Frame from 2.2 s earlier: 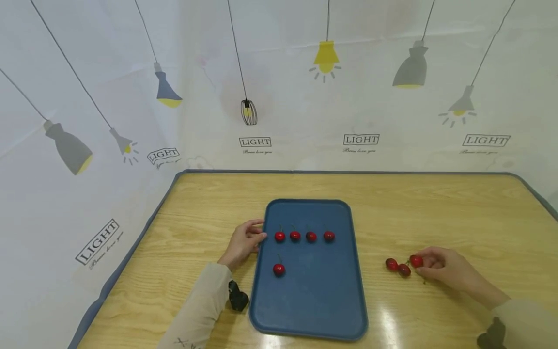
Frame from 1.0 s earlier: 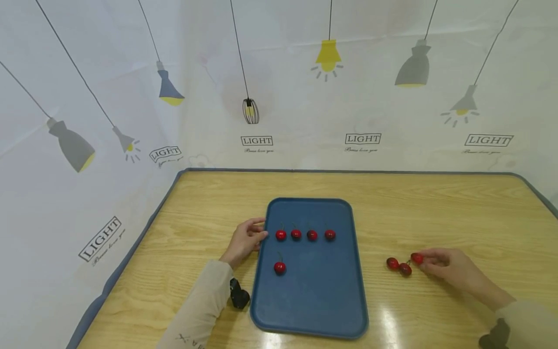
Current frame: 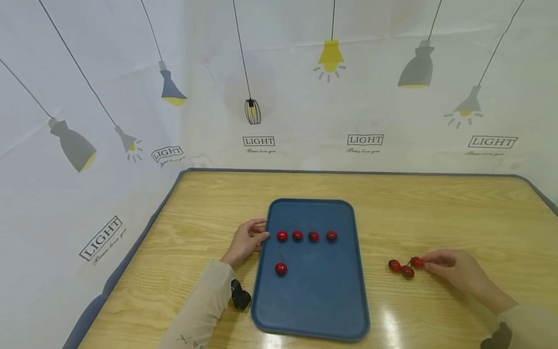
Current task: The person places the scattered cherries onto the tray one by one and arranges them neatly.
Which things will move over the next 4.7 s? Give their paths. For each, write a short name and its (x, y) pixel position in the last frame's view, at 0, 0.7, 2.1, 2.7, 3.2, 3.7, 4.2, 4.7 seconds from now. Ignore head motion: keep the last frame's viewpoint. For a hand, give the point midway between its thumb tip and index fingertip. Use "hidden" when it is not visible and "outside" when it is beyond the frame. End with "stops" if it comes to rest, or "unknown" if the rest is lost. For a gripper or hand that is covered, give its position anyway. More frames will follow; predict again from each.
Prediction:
red cherry: (418, 263) (415, 261) (407, 248) (407, 246) (392, 246) (372, 252) (342, 260) (317, 267)
right hand: (416, 259) (414, 249) (413, 243) (407, 234) (389, 232) (367, 234) (337, 242) (314, 249)

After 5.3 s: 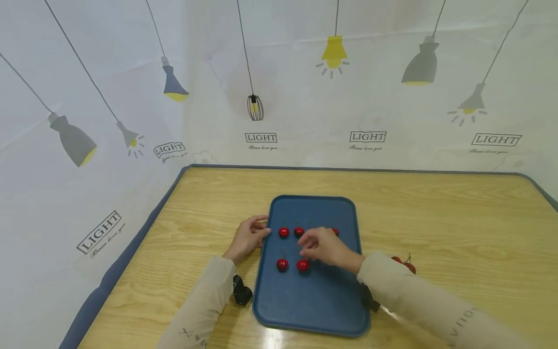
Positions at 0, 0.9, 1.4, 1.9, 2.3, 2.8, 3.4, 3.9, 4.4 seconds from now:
right hand: (300, 247) (299, 249) (298, 250) (297, 249) (297, 250) (297, 250) (298, 250) (313, 244) (359, 239)

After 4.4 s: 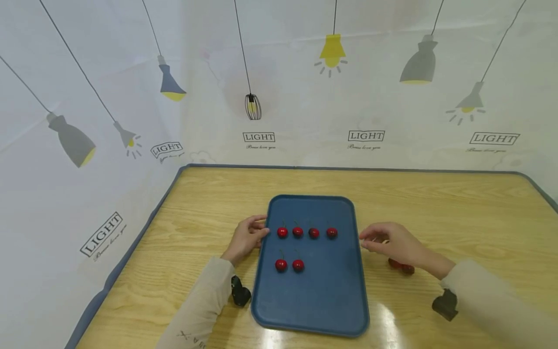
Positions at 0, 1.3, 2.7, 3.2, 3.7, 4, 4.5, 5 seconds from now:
red cherry: (407, 269) (407, 269) (407, 270) (407, 270) (407, 267) (402, 260) (371, 259) (341, 258)
right hand: (357, 239) (403, 250) (405, 249) (404, 247) (404, 244) (398, 238) (367, 238) (335, 237)

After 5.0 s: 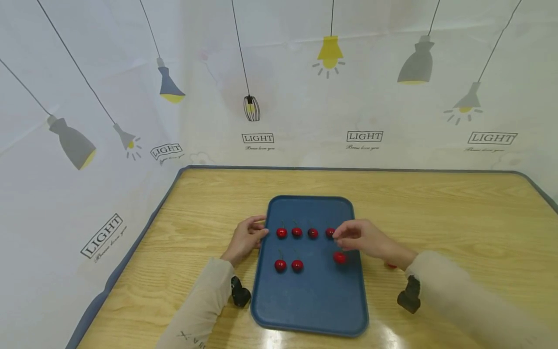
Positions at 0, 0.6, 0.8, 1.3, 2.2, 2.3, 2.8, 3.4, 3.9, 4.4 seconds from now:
red cherry: (340, 258) (320, 261) (317, 263) stops
right hand: (334, 237) (316, 241) (313, 243) (312, 245) (313, 247) (313, 247) (313, 247) (313, 247) (323, 240) (368, 236)

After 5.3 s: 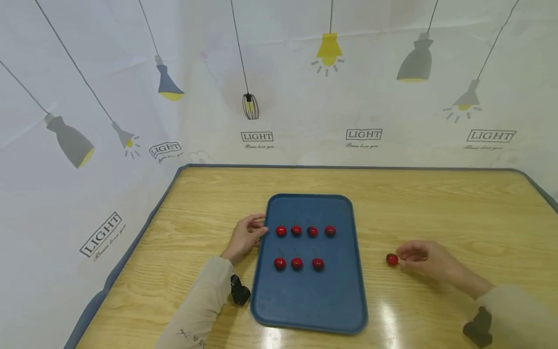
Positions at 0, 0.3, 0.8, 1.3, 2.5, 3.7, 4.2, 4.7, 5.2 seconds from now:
red cherry: (392, 259) (392, 260) (392, 260) (390, 261) (384, 257) (369, 250) (355, 251) (340, 262) (337, 263)
right hand: (393, 254) (391, 256) (390, 258) (390, 259) (386, 247) (370, 236) (351, 235) (335, 243) (333, 244)

